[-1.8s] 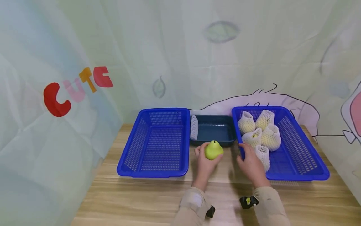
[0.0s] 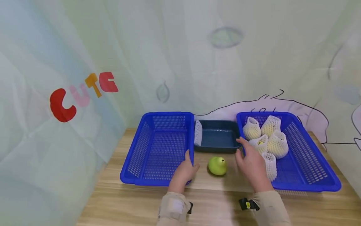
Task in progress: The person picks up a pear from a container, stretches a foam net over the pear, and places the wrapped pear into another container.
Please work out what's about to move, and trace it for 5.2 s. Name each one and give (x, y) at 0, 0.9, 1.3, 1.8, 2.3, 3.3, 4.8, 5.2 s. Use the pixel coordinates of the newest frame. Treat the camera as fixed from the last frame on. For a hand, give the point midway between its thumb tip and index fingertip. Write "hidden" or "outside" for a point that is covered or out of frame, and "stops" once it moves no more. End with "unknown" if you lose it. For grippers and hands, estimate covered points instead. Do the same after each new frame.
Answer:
white foam net sleeve: (198, 132) (203, 124) (211, 140) (221, 151) (221, 149) (221, 154) (222, 154) (219, 152)
left hand: (185, 153) (186, 155) (202, 145) (210, 155) (201, 148) (202, 150) (204, 160) (194, 148)
right hand: (227, 142) (201, 126) (209, 138) (216, 147) (225, 146) stops

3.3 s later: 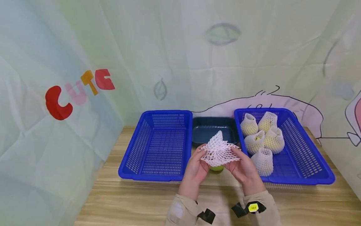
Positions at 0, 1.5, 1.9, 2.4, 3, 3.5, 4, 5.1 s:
green pear: (217, 166) (217, 166) (217, 166) (217, 166) (217, 166) (216, 161) (215, 159) (215, 153)
white foam net sleeve: (218, 151) (220, 150) (216, 148) (216, 153) (218, 153) (216, 157) (215, 158) (215, 151)
left hand: (200, 147) (202, 157) (192, 145) (204, 150) (205, 155) (203, 159) (204, 161) (206, 156)
right hand: (222, 145) (224, 144) (224, 143) (217, 151) (218, 157) (215, 161) (216, 163) (212, 156)

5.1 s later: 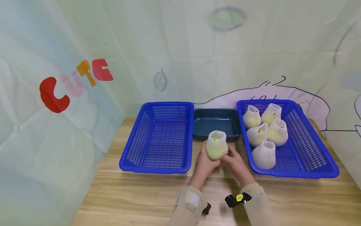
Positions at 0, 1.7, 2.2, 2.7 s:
green pear: (217, 147) (243, 137) (296, 145) (289, 156)
white foam net sleeve: (217, 144) (244, 133) (294, 143) (288, 153)
left hand: (207, 149) (212, 140) (182, 151) (183, 153)
right hand: (214, 149) (240, 127) (280, 133) (277, 146)

